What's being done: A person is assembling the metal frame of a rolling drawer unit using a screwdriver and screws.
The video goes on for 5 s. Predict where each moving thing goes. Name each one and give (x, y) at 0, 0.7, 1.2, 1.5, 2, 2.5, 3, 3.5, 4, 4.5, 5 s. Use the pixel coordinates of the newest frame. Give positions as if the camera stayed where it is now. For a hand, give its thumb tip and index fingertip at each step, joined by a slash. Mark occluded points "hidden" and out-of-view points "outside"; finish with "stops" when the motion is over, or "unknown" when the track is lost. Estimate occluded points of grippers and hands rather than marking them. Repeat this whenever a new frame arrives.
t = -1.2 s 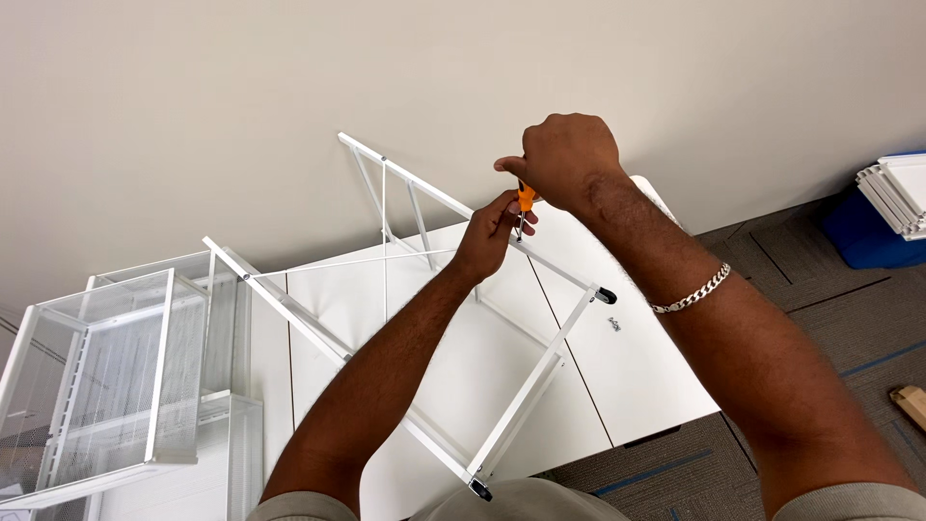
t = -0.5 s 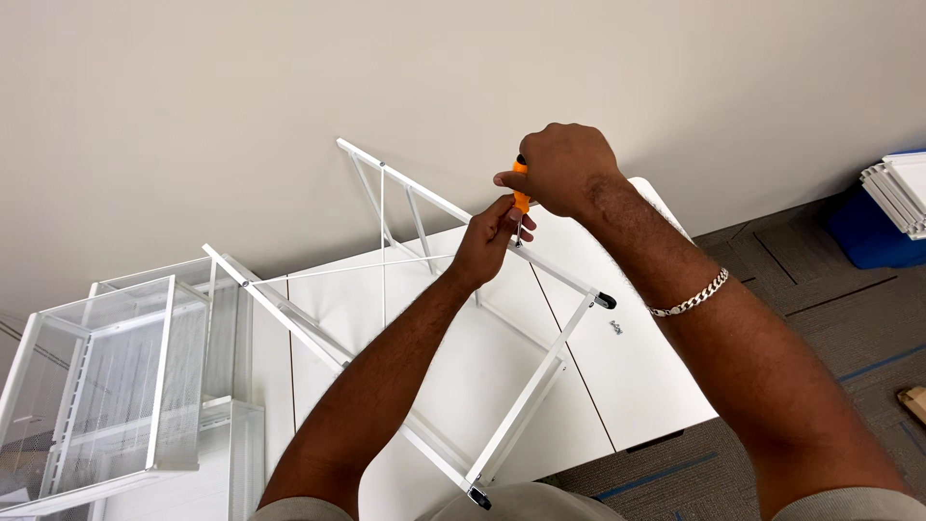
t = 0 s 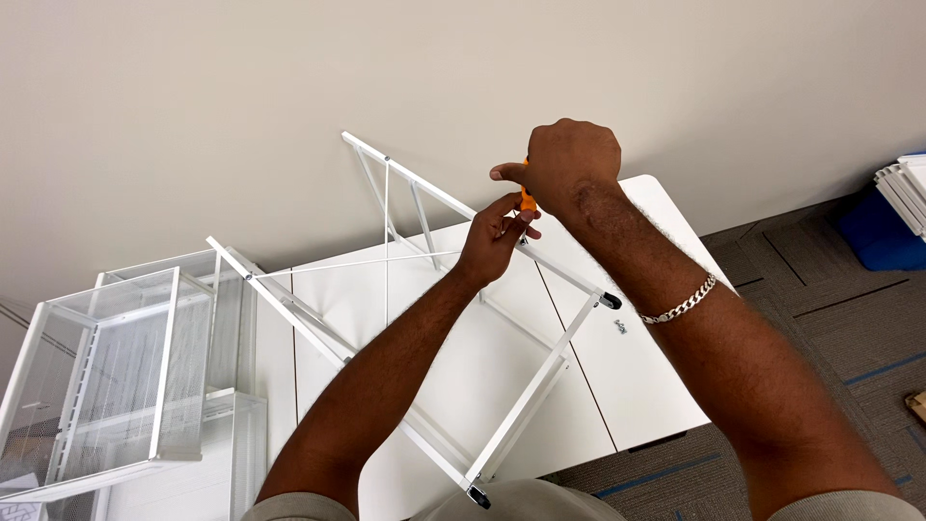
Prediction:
orange-handled screwdriver: (528, 200) (527, 199) (527, 200) (523, 205) (534, 174) (634, 196) (519, 226) (540, 229) (568, 247) (572, 270) (560, 339)
white metal drawer unit frame: (434, 314) (434, 314) (434, 314) (434, 314) (434, 314) (434, 314) (427, 311) (445, 324) (408, 323) (419, 288) (414, 281)
left hand: (529, 212)/(535, 198) (533, 220)/(533, 214) (528, 220)/(533, 222) (526, 219)/(531, 221) (518, 226)/(516, 169) (254, 260)/(231, 251) (257, 276)/(261, 260) (260, 279)/(272, 282) (185, 321)/(190, 313) (332, 401)/(315, 373) (285, 353)/(293, 340)
right hand: (500, 174)/(545, 178) (538, 185)/(536, 174) (513, 177)/(541, 174) (506, 169)/(534, 175) (521, 155)/(554, 163) (625, 128)/(624, 140) (505, 240)/(510, 222) (527, 248)/(544, 250) (545, 262)/(567, 270) (551, 290)/(541, 266) (539, 345)/(543, 326)

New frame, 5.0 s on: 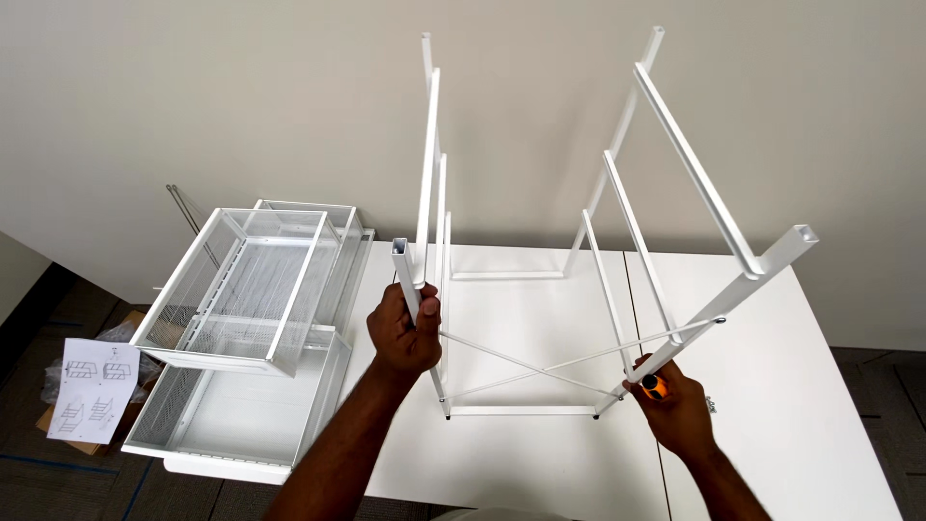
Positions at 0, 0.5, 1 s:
orange-handled screwdriver: (653, 386) (636, 393) (625, 392)
left hand: (426, 302)/(431, 295) (418, 293)/(422, 289) (406, 301)/(407, 282)
right hand: (629, 385)/(638, 368) (614, 388)/(623, 374) (601, 389)/(616, 366)

